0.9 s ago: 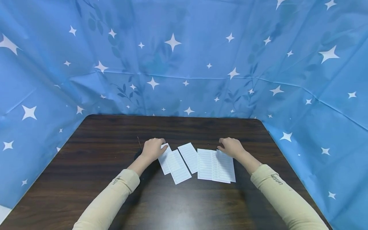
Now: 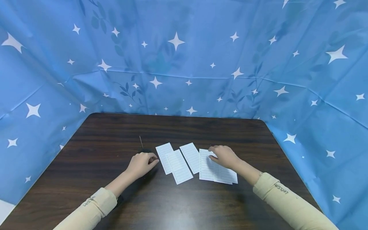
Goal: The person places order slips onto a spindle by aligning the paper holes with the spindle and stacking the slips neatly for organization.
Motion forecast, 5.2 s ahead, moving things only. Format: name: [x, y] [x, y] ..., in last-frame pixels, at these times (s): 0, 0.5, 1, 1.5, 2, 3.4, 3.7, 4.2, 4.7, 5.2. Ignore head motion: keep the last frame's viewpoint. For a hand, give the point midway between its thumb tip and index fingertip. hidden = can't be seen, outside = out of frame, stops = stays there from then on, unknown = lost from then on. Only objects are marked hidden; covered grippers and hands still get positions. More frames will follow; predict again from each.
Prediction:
white paper order slip: [180, 167] [180, 167] [180, 167] [180, 167] [180, 167] [179, 167] [179, 166] [180, 168] [175, 161] [176, 157]
left hand: [159, 160] [142, 159] [141, 156] [144, 155] [145, 156] [146, 158] unknown
right hand: [212, 155] [205, 157] [197, 163] [191, 166] [188, 166] [183, 168] [182, 167] [183, 161] [182, 153] [184, 155]

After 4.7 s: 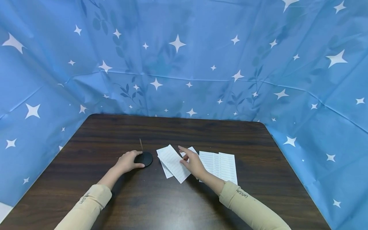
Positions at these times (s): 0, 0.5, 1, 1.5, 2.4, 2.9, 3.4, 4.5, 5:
white paper order slip: [175, 164] [176, 159] [176, 156] [172, 151] [153, 148] [151, 147] [150, 148] stops
left hand: [146, 160] [146, 159] [146, 160] [146, 158] [138, 139] [141, 135] [142, 138] stops
right hand: [182, 155] [184, 157] [184, 156] [180, 152] [162, 148] [159, 147] [158, 149] stops

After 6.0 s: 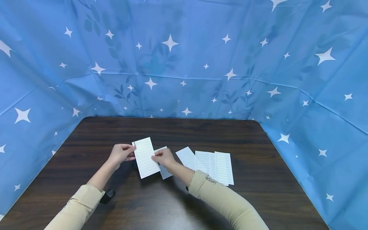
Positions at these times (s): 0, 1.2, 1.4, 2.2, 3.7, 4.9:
white paper order slip: [145, 157] [147, 167] [148, 169] stops
left hand: [138, 149] [139, 158] stops
right hand: [155, 158] [158, 167] [159, 168] [160, 170] [164, 165] [164, 165]

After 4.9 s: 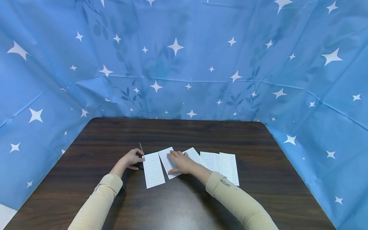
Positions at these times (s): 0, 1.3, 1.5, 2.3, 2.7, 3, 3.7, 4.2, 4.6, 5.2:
white paper order slip: [170, 163] [169, 157] [167, 153] [165, 149] [164, 151] [163, 153] [161, 154] [156, 150] [153, 150] [149, 150]
left hand: [145, 159] [147, 158] [147, 158] [145, 159] [145, 159] [146, 158] [145, 157] [141, 150] [141, 140] [142, 140]
right hand: [170, 165] [172, 155] [173, 151] [175, 147] [168, 152] [169, 153] [168, 153] [164, 149] [160, 149] [156, 149]

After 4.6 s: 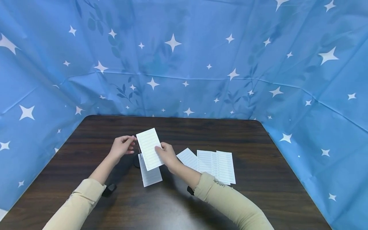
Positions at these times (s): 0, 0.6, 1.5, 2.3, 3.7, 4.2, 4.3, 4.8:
white paper order slip: [150, 149] [146, 149] [144, 149] [144, 149] [148, 161] [149, 165] stops
left hand: [137, 138] [138, 139] [137, 139] [136, 139] [139, 151] [140, 156] stops
right hand: [157, 147] [152, 147] [151, 147] [151, 149] [158, 162] [160, 167] stops

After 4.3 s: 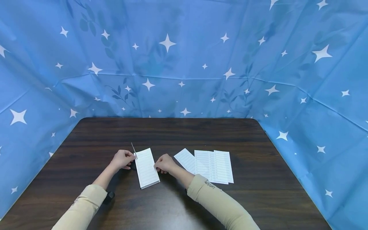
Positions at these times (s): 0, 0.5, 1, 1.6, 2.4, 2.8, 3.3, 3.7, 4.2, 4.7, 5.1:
right hand: [157, 169] [159, 170] [159, 171] [158, 170] [159, 168] [164, 167] [172, 162] [186, 160] [206, 158] [221, 155] [229, 153]

